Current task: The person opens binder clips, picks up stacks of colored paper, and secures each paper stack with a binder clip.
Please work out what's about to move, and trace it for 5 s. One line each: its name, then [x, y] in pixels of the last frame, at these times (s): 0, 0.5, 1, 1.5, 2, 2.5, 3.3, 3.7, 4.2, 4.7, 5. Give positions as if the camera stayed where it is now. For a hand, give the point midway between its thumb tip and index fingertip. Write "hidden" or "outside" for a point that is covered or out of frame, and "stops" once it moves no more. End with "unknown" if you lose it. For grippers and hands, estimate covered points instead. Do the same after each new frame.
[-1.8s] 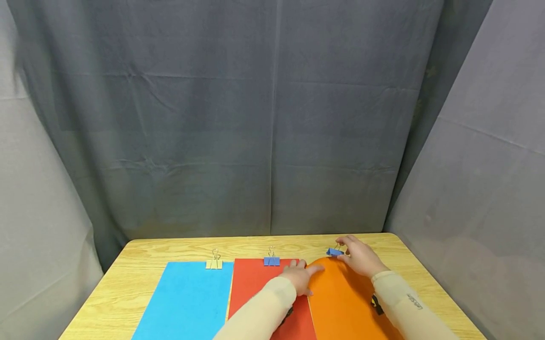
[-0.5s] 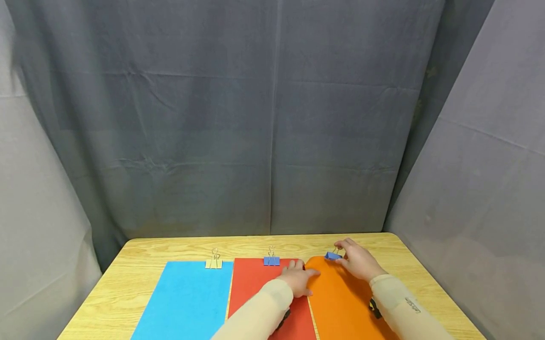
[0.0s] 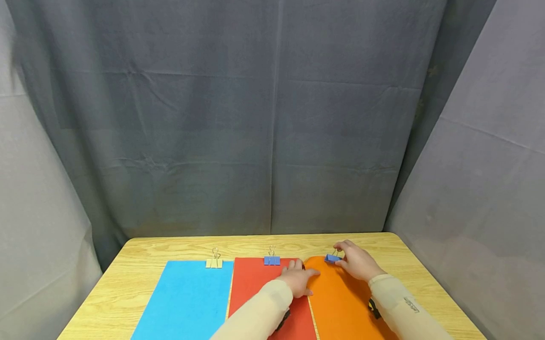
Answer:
right hand: [341, 253] [340, 253] [340, 250] [342, 247] [343, 249] [344, 249] [342, 243] [340, 242] [339, 244] stops

